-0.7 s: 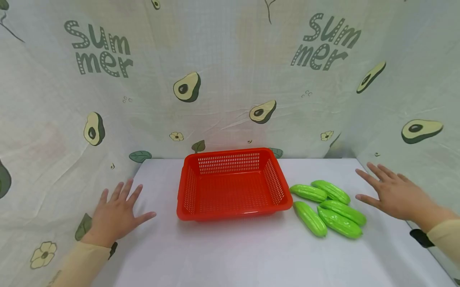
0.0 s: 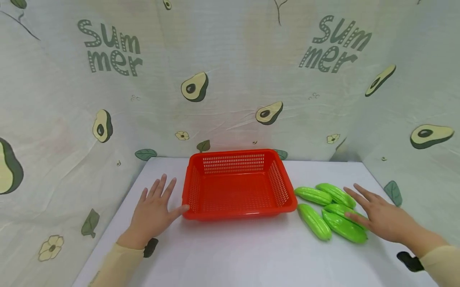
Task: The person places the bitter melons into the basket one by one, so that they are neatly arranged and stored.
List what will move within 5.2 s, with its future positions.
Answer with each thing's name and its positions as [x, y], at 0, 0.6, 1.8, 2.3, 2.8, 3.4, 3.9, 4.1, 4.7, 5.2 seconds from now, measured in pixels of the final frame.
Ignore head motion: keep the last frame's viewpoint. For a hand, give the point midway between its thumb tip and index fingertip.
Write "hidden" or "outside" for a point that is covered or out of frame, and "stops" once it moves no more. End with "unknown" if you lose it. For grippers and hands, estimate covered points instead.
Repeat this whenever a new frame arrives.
green bitter melon: [345, 227] [345, 227] [342, 229] [341, 230] [342, 231] [340, 231] [343, 227] [342, 214] [254, 169] [218, 180]
left hand: [179, 196] [194, 203] unknown
right hand: [350, 204] [346, 229] [345, 235] [343, 237] [342, 237] [341, 237] [342, 233] [343, 219] [254, 171] [213, 181]

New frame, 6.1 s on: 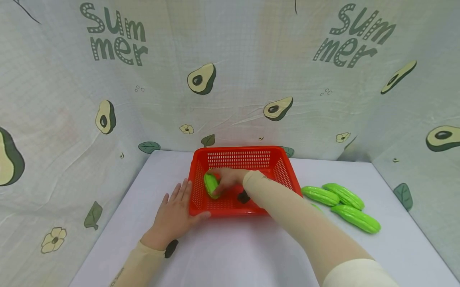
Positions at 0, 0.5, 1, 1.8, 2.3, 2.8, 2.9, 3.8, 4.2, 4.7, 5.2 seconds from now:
right hand: [209, 186] [209, 186] [210, 187] [256, 164] [314, 185] [333, 206] [332, 210] [321, 220] [320, 223] stops

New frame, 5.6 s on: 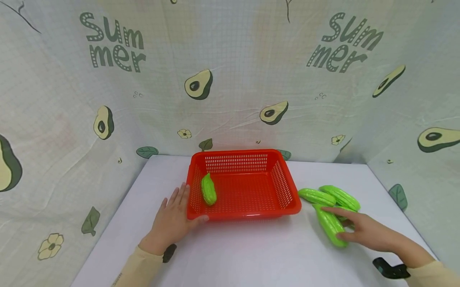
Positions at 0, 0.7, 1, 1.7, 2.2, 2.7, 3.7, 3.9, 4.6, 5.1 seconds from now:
green bitter melon: [331, 226] [319, 190] [284, 175] [243, 174] [230, 183] [222, 190] stops
right hand: [331, 227] [320, 190] [285, 175] [240, 174] [227, 183] [220, 189] [218, 189] [219, 189] [244, 167] [289, 180]

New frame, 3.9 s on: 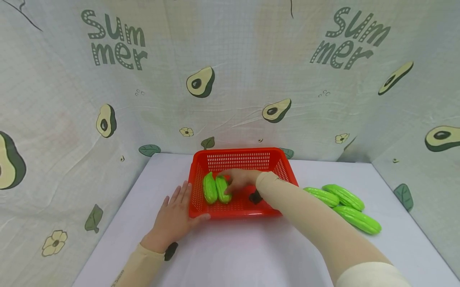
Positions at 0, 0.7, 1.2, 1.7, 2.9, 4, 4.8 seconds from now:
green bitter melon: [358, 219] [358, 219] [358, 219] [358, 219] [353, 222] [353, 230] [356, 228]
right hand: [221, 187] [246, 165] [292, 179] [327, 196] [350, 218] [351, 229] [353, 227]

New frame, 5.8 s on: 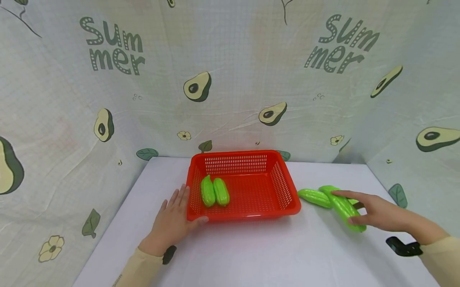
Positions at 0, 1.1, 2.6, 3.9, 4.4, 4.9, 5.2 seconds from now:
green bitter melon: [346, 211] [284, 179] [238, 184] [233, 191] stops
right hand: [342, 211] [280, 178] [233, 183] [230, 192] [233, 187] [256, 172] [285, 184]

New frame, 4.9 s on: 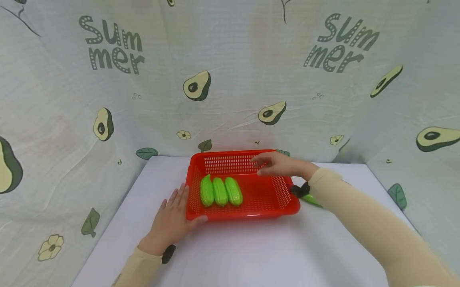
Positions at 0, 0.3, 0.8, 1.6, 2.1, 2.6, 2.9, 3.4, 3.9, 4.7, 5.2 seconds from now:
green bitter melon: [313, 200] [313, 200] [313, 200] [316, 195] [317, 197] [321, 199] [320, 199] [320, 202] [322, 202] [325, 190] [316, 172]
right hand: [256, 171] [285, 183] [319, 198] [318, 199] [320, 203] [325, 205] [324, 205] [324, 208] [323, 207] [326, 195] [317, 175]

